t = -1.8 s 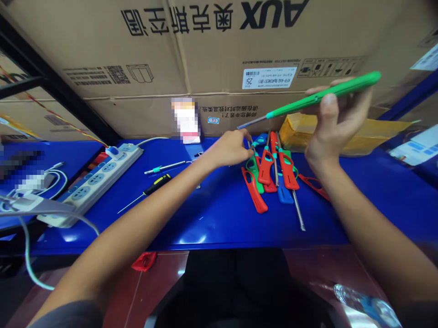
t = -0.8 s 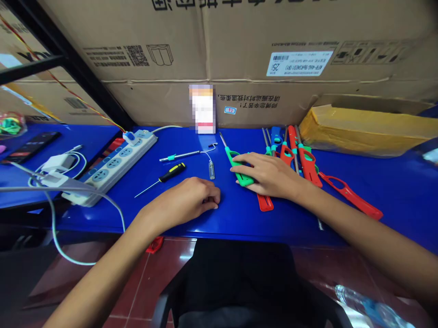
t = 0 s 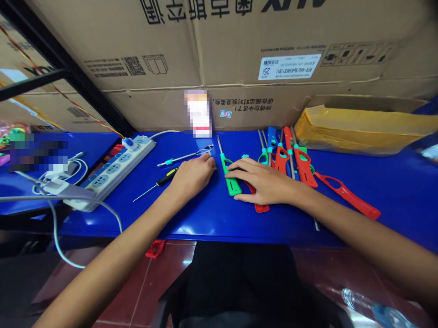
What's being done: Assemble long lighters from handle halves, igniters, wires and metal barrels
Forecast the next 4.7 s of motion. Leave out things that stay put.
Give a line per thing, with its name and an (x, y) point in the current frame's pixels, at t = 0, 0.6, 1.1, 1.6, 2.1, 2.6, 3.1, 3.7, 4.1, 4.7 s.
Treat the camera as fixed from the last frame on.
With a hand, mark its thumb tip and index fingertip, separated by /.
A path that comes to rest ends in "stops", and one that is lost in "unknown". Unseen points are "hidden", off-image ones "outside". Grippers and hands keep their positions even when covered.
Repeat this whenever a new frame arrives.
red handle half: (259, 201) (261, 195) (250, 151) (238, 146) (236, 149) (236, 148) (239, 147) stops
small teal plastic piece: (244, 157) (244, 157) (244, 157) (244, 157) (243, 158) (226, 141) stops
pile of red, green and blue lighters: (287, 159) (287, 159) (287, 159) (287, 159) (287, 159) (287, 159) (287, 159) (297, 161) (315, 162) (326, 168)
left hand: (213, 168)/(211, 170) (215, 167)/(226, 166) (220, 177)/(234, 178) (210, 175)/(222, 178) (218, 172)/(224, 174) (219, 170)/(223, 173) (222, 169)/(225, 170) (225, 171)/(228, 171) (226, 171)/(228, 171) (228, 169)/(232, 170)
right hand: (234, 198)/(224, 181) (262, 182)/(244, 187) (258, 140)/(256, 145) (245, 136)/(239, 135) (250, 162)/(242, 160) (240, 138)/(232, 134) (275, 119)/(269, 122) (266, 163)/(253, 149) (281, 164)/(271, 146) (248, 159)/(244, 137)

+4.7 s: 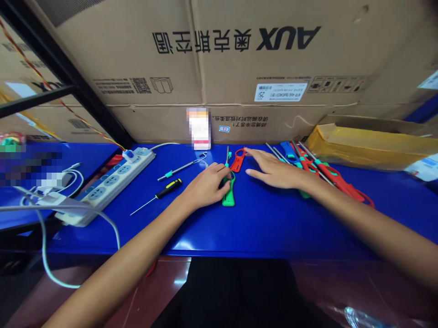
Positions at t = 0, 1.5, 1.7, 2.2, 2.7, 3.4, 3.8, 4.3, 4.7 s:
red handle half: (239, 160) (258, 164) stops
black and yellow screwdriver: (164, 191) (204, 145) (219, 156) (203, 169) (203, 170) (206, 167) (207, 164) (208, 169) (211, 170)
left hand: (228, 181)/(231, 182) (216, 157)/(207, 147) (229, 167)/(223, 147) (213, 182)/(205, 166) (214, 182)/(208, 164) (216, 180)/(214, 165) (217, 173)/(215, 150) (215, 159)/(214, 154) (226, 167)/(212, 156)
right hand: (247, 172)/(242, 150) (237, 194)/(224, 187) (232, 194)/(222, 185) (230, 194)/(222, 184) (230, 192)/(221, 184) (229, 189)/(222, 180) stops

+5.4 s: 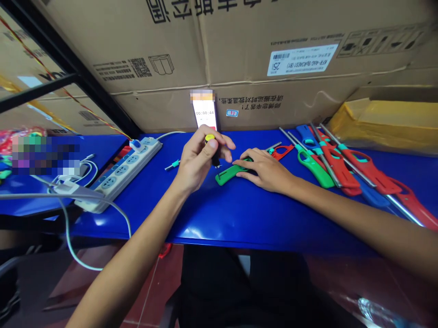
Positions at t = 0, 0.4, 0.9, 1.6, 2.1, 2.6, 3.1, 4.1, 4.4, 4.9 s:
black and yellow screwdriver: (214, 155) (215, 156) (213, 154) (211, 155) (212, 155) (214, 155) (211, 155) (211, 153) (207, 153) (203, 151)
left hand: (220, 139)/(223, 145) (211, 135)/(225, 142) (210, 134)/(224, 141) (221, 141)/(213, 142) (223, 144)/(220, 142) (221, 142)/(220, 142) (213, 139)/(217, 142) (207, 132)/(220, 139) (213, 136)/(210, 139) (217, 138)/(206, 137)

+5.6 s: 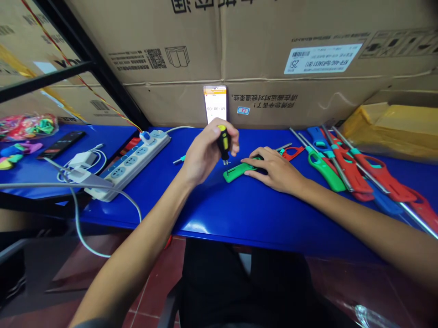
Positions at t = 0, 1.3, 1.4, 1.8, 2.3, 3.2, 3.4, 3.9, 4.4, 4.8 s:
left hand: (226, 123)/(228, 132) (238, 134)/(225, 133) (240, 135)/(225, 134) (241, 135)/(222, 135) (232, 125)/(223, 132) (232, 130)/(234, 128) (239, 134)/(232, 130) (244, 137)/(231, 126) stops

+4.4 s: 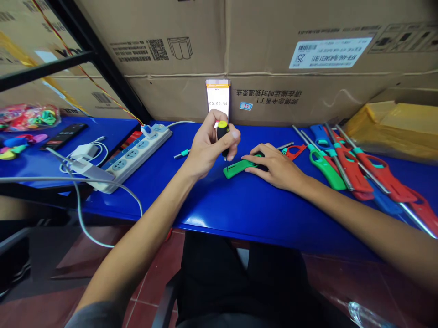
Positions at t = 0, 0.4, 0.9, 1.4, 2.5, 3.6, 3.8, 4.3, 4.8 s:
black and yellow screwdriver: (224, 140) (223, 140) (221, 137) (215, 138) (225, 162) hidden hidden (219, 161) (218, 133)
left hand: (245, 132)/(229, 126) (243, 132)/(230, 125) (233, 118)/(230, 133) (238, 119)/(222, 122) (224, 171)/(227, 172) (229, 169)/(229, 168) (223, 159)/(226, 163) (215, 165)/(221, 164) (230, 136)/(219, 128)

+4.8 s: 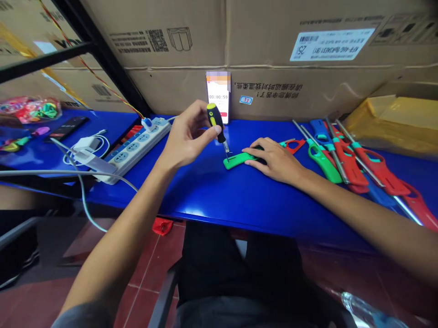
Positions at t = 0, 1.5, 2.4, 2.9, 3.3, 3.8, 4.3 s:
black and yellow screwdriver: (217, 125) (217, 131) (220, 132) (218, 135) (223, 133) (222, 133) (215, 134)
left hand: (228, 128)/(218, 120) (226, 136)/(220, 123) (223, 119)/(226, 119) (233, 125)/(223, 120) (233, 122)/(232, 123) (241, 127)/(233, 124) (238, 125)/(232, 115)

